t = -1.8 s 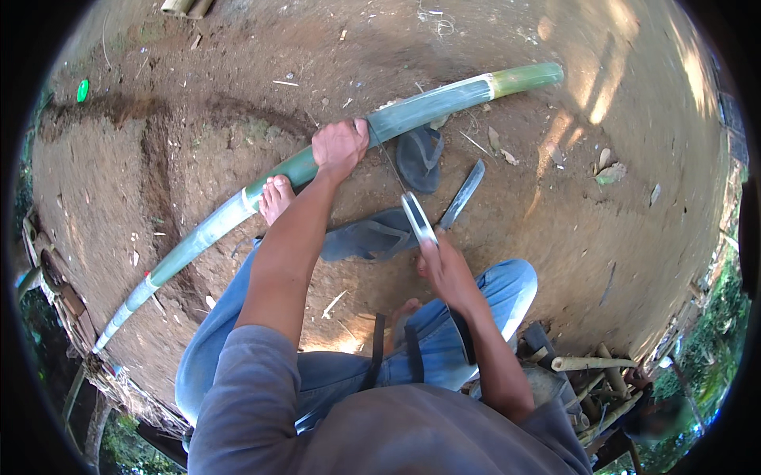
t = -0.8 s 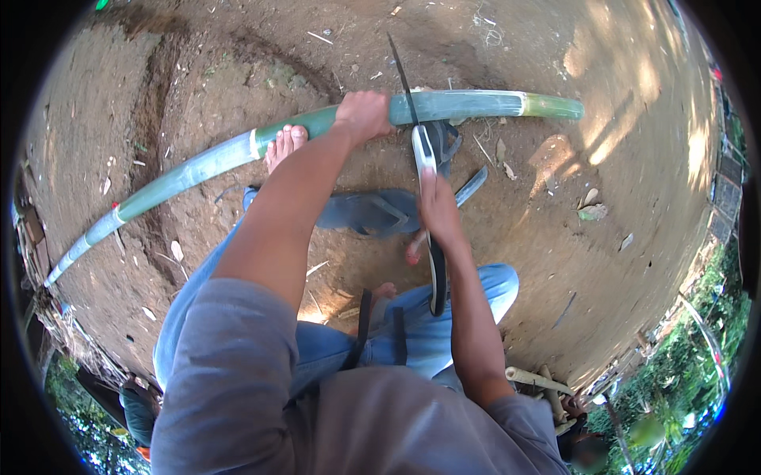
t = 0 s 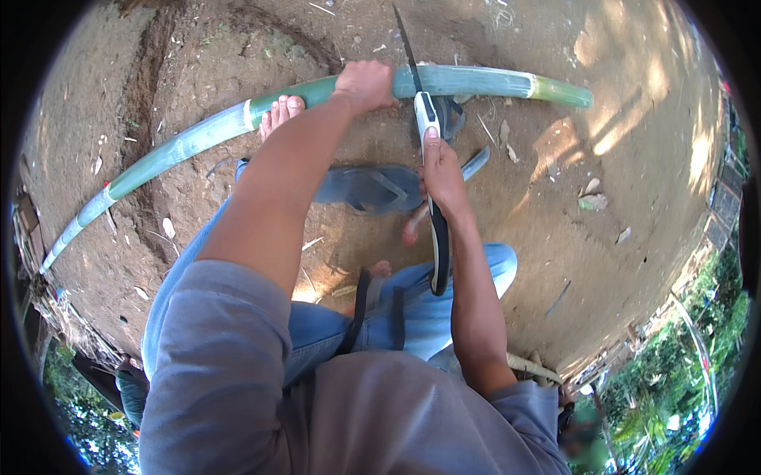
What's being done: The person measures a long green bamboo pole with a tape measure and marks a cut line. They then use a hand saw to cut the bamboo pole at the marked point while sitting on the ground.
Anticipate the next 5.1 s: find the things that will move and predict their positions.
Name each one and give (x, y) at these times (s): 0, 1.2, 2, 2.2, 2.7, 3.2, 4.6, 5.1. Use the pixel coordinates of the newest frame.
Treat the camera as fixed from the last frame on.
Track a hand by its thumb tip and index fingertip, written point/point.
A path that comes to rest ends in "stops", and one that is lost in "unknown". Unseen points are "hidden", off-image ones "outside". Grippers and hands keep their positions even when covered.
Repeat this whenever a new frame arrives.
long green bamboo pole: (312, 93) (301, 97) (296, 97) (310, 94) (301, 97) (303, 98) (295, 95) (301, 91)
hand saw with white and black handle: (428, 122) (428, 167) (426, 170) (426, 119) (430, 176) (439, 213) (422, 153) (414, 109)
left hand: (392, 105)/(380, 75) (384, 103)/(369, 76) (379, 103)/(365, 82) (390, 104)/(377, 81) (381, 104)/(367, 84) (384, 101)/(369, 81) (383, 103)/(368, 84) (381, 99)/(368, 75)
right hand: (428, 154)/(424, 176) (433, 181)/(421, 197) (430, 195)/(421, 216) (431, 154)/(423, 179) (431, 186)/(421, 208) (439, 207)/(431, 225) (432, 174)/(421, 197) (416, 127)/(415, 142)

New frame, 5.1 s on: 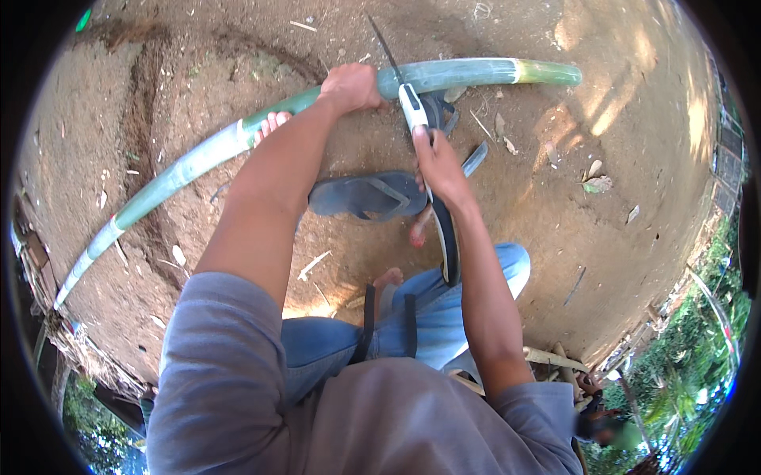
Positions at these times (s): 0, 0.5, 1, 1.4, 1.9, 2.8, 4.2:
long green bamboo pole: (301, 102) (295, 105) (306, 119) (296, 119) (296, 119) (278, 111) (292, 105)
hand saw with white and black handle: (414, 113) (408, 120) (450, 135) (457, 160) (448, 154) (446, 157) (414, 145)
left hand: (381, 106)/(366, 82) (383, 106)/(362, 80) (385, 114)/(371, 82) (322, 70)/(306, 50) (307, 130)/(298, 120) (368, 108)/(356, 82) (362, 69)/(347, 82)
right hand: (417, 130)/(417, 145) (415, 155)/(421, 138) (454, 166)/(441, 179) (463, 183)/(441, 194) (455, 178)/(438, 192) (448, 179)/(435, 189) (421, 167)/(411, 186)

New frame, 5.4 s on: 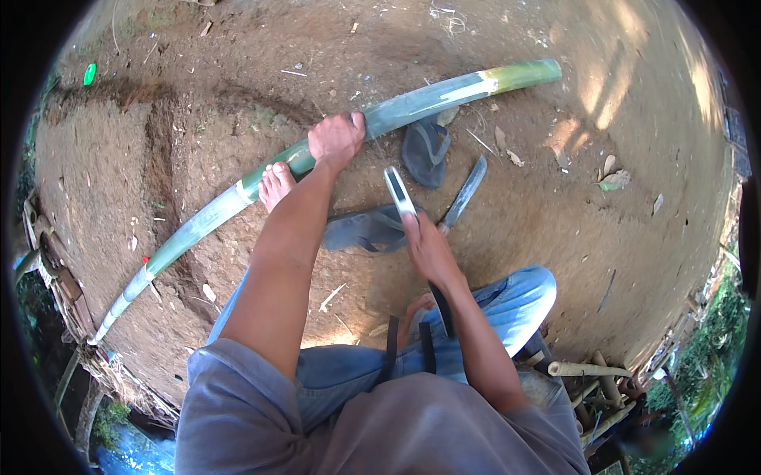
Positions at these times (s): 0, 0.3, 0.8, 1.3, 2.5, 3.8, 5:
long green bamboo pole: (297, 159) (295, 161) (289, 156) (291, 154) (286, 154) (274, 156) (317, 157)
hand saw with white and black handle: (400, 195) (412, 227) (399, 171) (390, 149) (391, 144) (410, 204) (435, 180)
left hand: (356, 114)/(346, 127) (355, 116)/(345, 129) (360, 152)/(349, 120) (362, 148)/(347, 124) (360, 146)/(350, 122) (351, 141)/(336, 130) (359, 150)/(346, 130)
right hand: (407, 211)/(411, 226) (412, 233)/(414, 243) (411, 198)/(413, 222) (403, 177)/(405, 202) (404, 173)/(405, 199) (415, 217)/(414, 239) (441, 200)/(435, 219)

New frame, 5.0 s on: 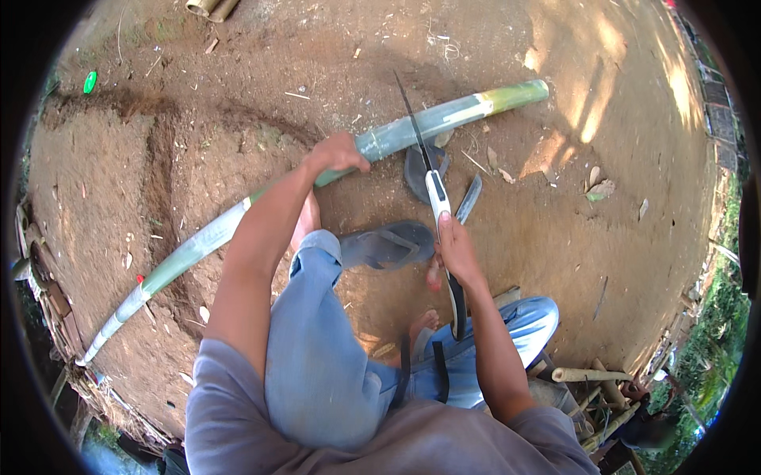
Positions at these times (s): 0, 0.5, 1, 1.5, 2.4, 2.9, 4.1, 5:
long green bamboo pole: (323, 176) (306, 183) stops
hand saw with white and black handle: (438, 196) (440, 207) (404, 211) (403, 217) (402, 214) (407, 229) (396, 199) (413, 239)
left hand: (363, 170)/(348, 151) (366, 177)/(348, 149) (362, 147)/(350, 152) stops
right hand: (445, 214)/(438, 233) (447, 225)/(441, 245) (414, 228)/(414, 243) (413, 234)/(415, 247) (411, 235)/(417, 245) (414, 241)/(418, 254) (409, 226)/(413, 239) (418, 247)/(420, 260)

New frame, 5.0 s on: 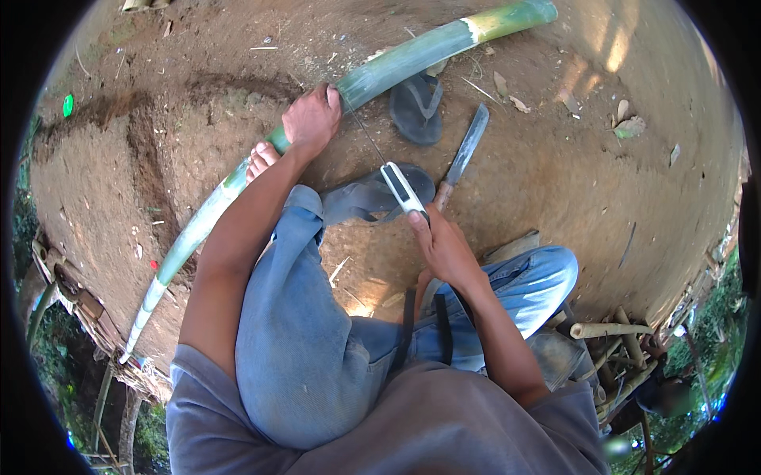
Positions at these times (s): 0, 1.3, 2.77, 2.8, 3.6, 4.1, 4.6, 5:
long green bamboo pole: (278, 139) (339, 108) (284, 138) (283, 137) (275, 136) (270, 138) (273, 131) (268, 135)
hand saw with white and black handle: (402, 190) (374, 135) (396, 164) (406, 185) (410, 190) (421, 212) (392, 151) (398, 164)
left hand: (332, 89)/(325, 90) (355, 101)/(345, 78) (332, 115)/(325, 100) (333, 115)/(326, 100) (337, 116)/(329, 97) stops
right hand: (405, 202)/(414, 212) (383, 159)/(394, 173) (410, 190)/(415, 212) (415, 201)/(419, 220) (416, 205)/(420, 228) (422, 221)/(424, 237) (405, 180)/(414, 198) (408, 184)/(415, 205)

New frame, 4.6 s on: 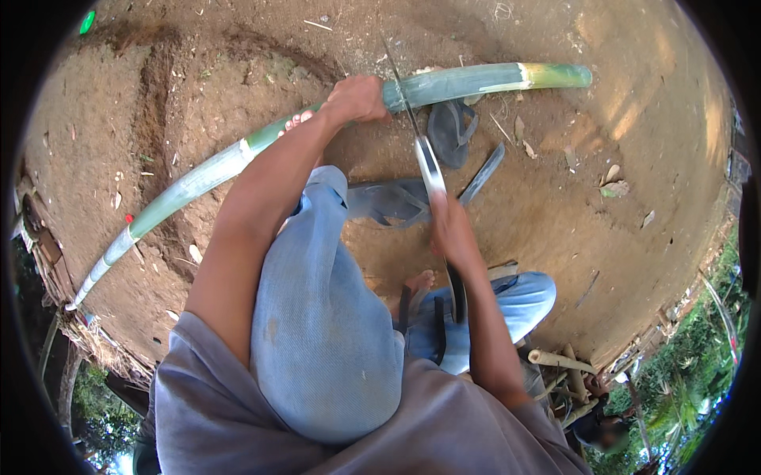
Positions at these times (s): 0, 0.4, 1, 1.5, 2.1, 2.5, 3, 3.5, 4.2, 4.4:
long green bamboo pole: (307, 113) (301, 115) (303, 113) (304, 113) (311, 119) (334, 123) (322, 118) (320, 123) (338, 125) (338, 125)
hand saw with white and black handle: (429, 166) (432, 180) (417, 123) (410, 116) (441, 148) (435, 155) (452, 160) (450, 157) (452, 158) (447, 170)
left hand: (382, 119)/(374, 100) (381, 119)/(371, 99) (381, 116)/(374, 98) (377, 118)/(371, 97) (373, 119)/(365, 92) (382, 127)/(379, 87) (386, 121)/(369, 98) (392, 121)/(373, 95) (395, 88)/(379, 88) (379, 80)/(371, 88)
right hand: (438, 196)/(435, 212) (441, 201)/(436, 219) (429, 154)/(426, 178) (419, 136)/(416, 160) (430, 174)/(437, 178) (424, 175)/(431, 175) (439, 186)/(447, 183) (437, 186)/(443, 197) (458, 181)/(439, 196) (454, 193)/(437, 209)

